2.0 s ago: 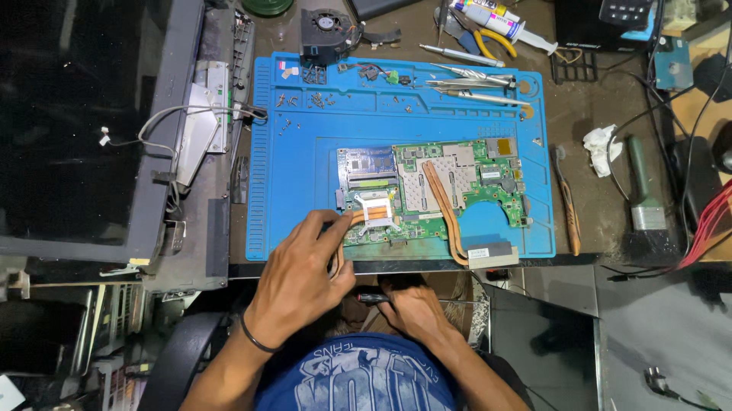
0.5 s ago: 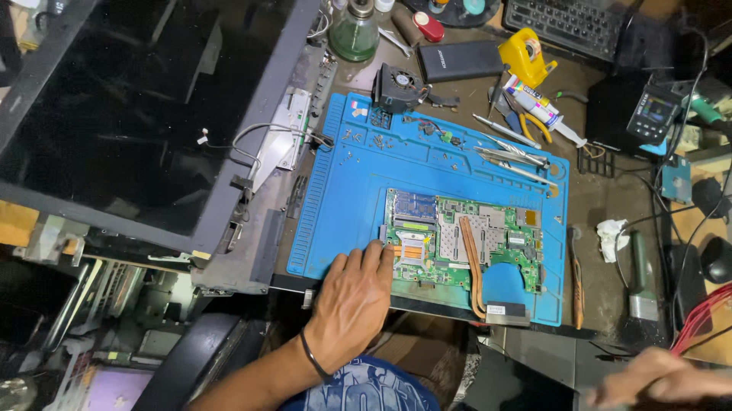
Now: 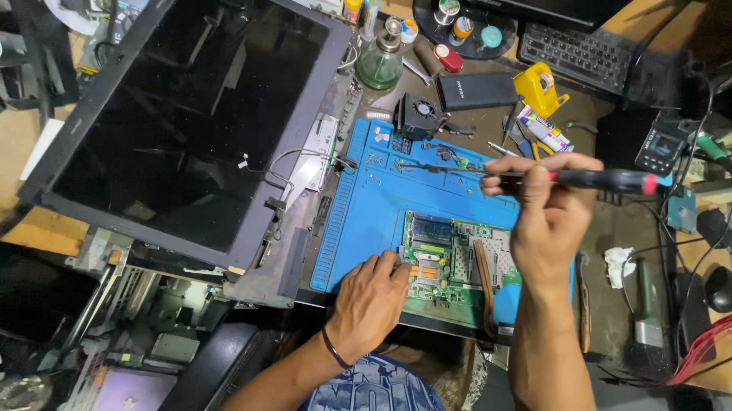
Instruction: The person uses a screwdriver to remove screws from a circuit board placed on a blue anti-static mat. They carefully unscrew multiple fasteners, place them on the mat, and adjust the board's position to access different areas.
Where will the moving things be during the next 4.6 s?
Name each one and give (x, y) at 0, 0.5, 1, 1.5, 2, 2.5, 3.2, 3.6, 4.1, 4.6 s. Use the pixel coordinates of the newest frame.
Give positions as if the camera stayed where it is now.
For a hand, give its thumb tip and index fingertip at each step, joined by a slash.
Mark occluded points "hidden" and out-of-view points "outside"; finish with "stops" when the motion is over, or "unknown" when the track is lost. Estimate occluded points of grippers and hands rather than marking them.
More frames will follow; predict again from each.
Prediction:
long screwdriver with black and red handle: (560, 178) (495, 160) (475, 163) (482, 166) (493, 170) (588, 248) (608, 301) (621, 310) (632, 326) (631, 325)
left hand: (403, 282)/(406, 267) (407, 279)/(404, 267) (405, 280)/(402, 263) (402, 281)/(400, 262) (400, 276)/(398, 256) (401, 245)/(392, 214) (432, 270)/(436, 263) (439, 278)/(440, 274) (437, 278)/(443, 273) (443, 293)/(444, 292)
right hand: (540, 170)/(544, 174) (478, 154)/(482, 162) (454, 158)/(454, 171) (465, 160)/(468, 167) (478, 164)/(482, 171) (574, 238)/(572, 242) (605, 294)/(591, 292) (613, 303)/(600, 300) (624, 316)/(612, 314) (595, 316)/(602, 309)

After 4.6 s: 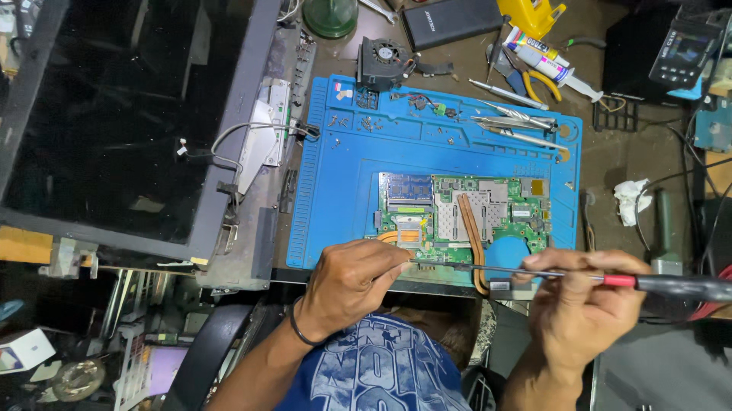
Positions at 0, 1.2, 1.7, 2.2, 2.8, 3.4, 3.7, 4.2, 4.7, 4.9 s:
long screwdriver with black and red handle: (620, 280) (585, 310) (570, 310) (516, 311) (523, 281) (525, 277) (525, 288) (615, 293) (605, 300) (602, 299)
left hand: (407, 266)/(409, 263) (391, 268)/(389, 275) (389, 274)/(390, 278) (388, 272)/(387, 278) (396, 272)/(391, 275) (399, 271)/(390, 276) (399, 270)/(392, 274) (405, 270)/(395, 266) (412, 279)/(395, 275) (412, 280)/(395, 278)
right hand: (577, 274)/(589, 264) (476, 273)/(488, 273) (468, 271)/(475, 272) (439, 268)/(440, 265) (430, 257)/(430, 256) (432, 258)/(431, 256) (435, 260)/(441, 260) (477, 272)/(469, 273) (468, 279)/(462, 280) (468, 281)/(459, 281)

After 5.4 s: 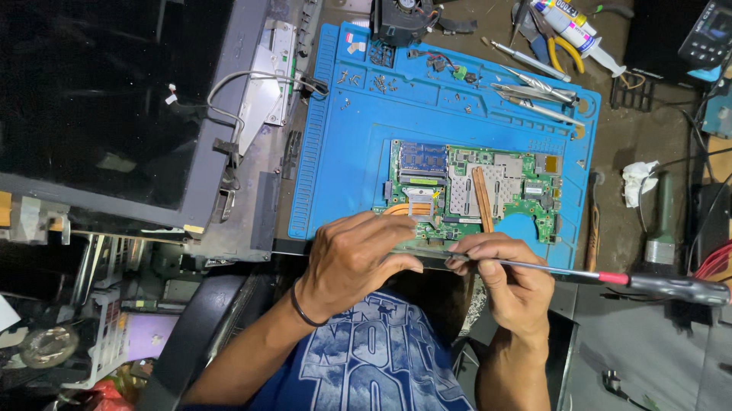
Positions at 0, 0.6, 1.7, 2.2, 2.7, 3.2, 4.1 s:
long screwdriver with black and red handle: (614, 277) (554, 255) (499, 223) (491, 183) (480, 155) (494, 169) (486, 179)
left hand: (426, 258)/(412, 239) (387, 226)/(388, 218) (375, 260)/(389, 215) (444, 208)/(440, 168) (459, 187)/(471, 155) (464, 182)/(488, 173) (468, 189)/(466, 188)
right hand: (484, 258)/(472, 255) (448, 209)/(442, 204) (418, 200)/(423, 203) (422, 199)/(441, 202) (437, 187)/(434, 186) (444, 188)/(442, 195) (444, 184)/(450, 206)

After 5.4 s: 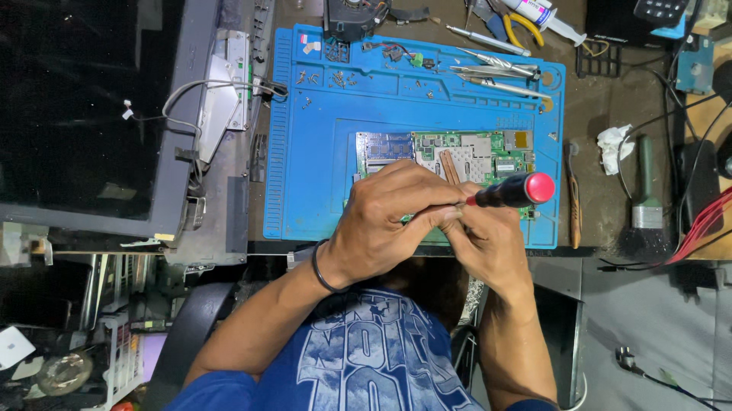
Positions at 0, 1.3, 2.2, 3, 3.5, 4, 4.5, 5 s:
long screwdriver with black and red handle: (489, 196) (510, 227) (474, 214) (479, 225) (492, 234) (497, 230) (470, 229) (482, 238)
left hand: (456, 206)/(460, 201) (446, 211)/(457, 201) (474, 221)/(463, 205) (474, 234)/(461, 220) (474, 236)/(471, 231) (470, 234)/(470, 233) (460, 234)/(464, 234) (453, 233)/(461, 230)
right hand: (442, 210)/(473, 240) (440, 223)/(440, 219) (424, 218)/(435, 211) (484, 231)/(486, 200) (487, 260)/(566, 238) (489, 265)/(545, 210) (505, 287)/(505, 226) (480, 288)/(496, 213)

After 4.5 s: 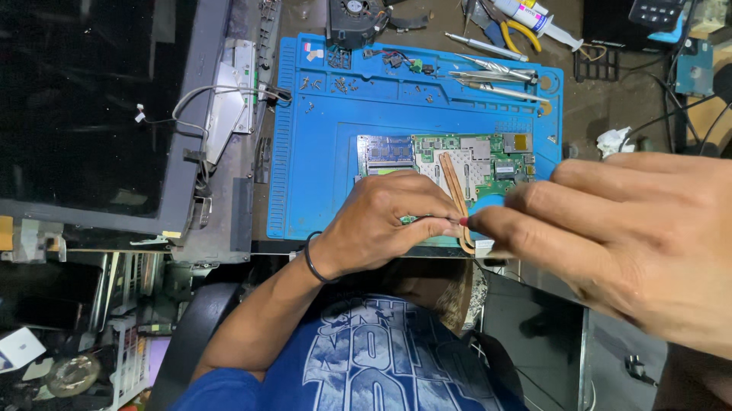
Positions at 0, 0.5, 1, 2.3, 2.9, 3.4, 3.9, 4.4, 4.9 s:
long screwdriver with black and red handle: (465, 221) (477, 230) (480, 225) (470, 218) (456, 167) (436, 161) (432, 165) (438, 163) (409, 167)
left hand: (457, 227)/(461, 228) (450, 227)/(459, 225) (449, 226)/(459, 223) (443, 223)/(453, 218) (422, 183)/(434, 175) (399, 176)/(408, 169) (394, 175)/(406, 169) (393, 178)/(406, 168) (390, 178)/(397, 173)
right hand: (499, 276)/(498, 216) (475, 276)/(488, 202) (488, 275)/(519, 220) (486, 256)/(483, 202) (457, 173)/(458, 149) (425, 161)/(425, 145) (417, 169)/(419, 152) (389, 181)/(482, 161) (398, 196)/(437, 156)

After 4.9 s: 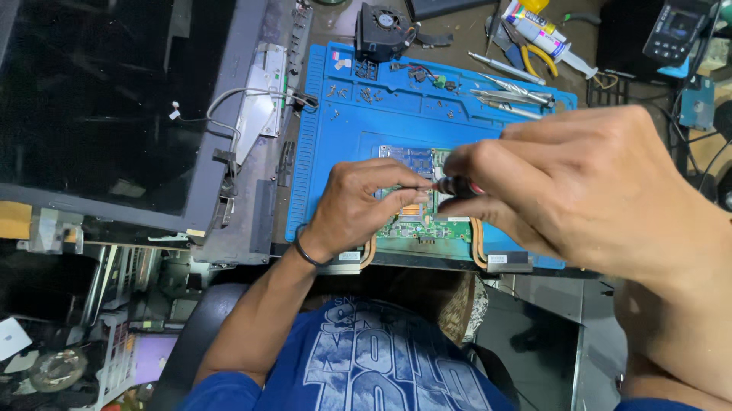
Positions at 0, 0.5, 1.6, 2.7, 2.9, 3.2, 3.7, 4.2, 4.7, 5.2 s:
long screwdriver with black and red handle: (448, 185) (499, 145) (417, 83) (434, 78) (426, 80) (460, 84) (531, 104) (536, 118) (547, 138) (547, 161)
left hand: (422, 193)/(430, 189) (357, 188)/(353, 167) (347, 197)/(339, 177) (341, 184)/(334, 171) (340, 185)/(335, 172) (333, 178)/(330, 162) (361, 174)/(358, 149) (363, 178)/(364, 168) (370, 193)/(353, 192) (372, 199)/(355, 195)
right hand: (446, 214)/(485, 178) (458, 155)/(460, 146) (392, 88)/(396, 87) (405, 80)/(407, 84) (399, 81)/(402, 86) (434, 85)/(433, 89) (516, 106)/(504, 108) (524, 121)/(512, 122) (524, 144)/(519, 140) (522, 165)/(519, 161)

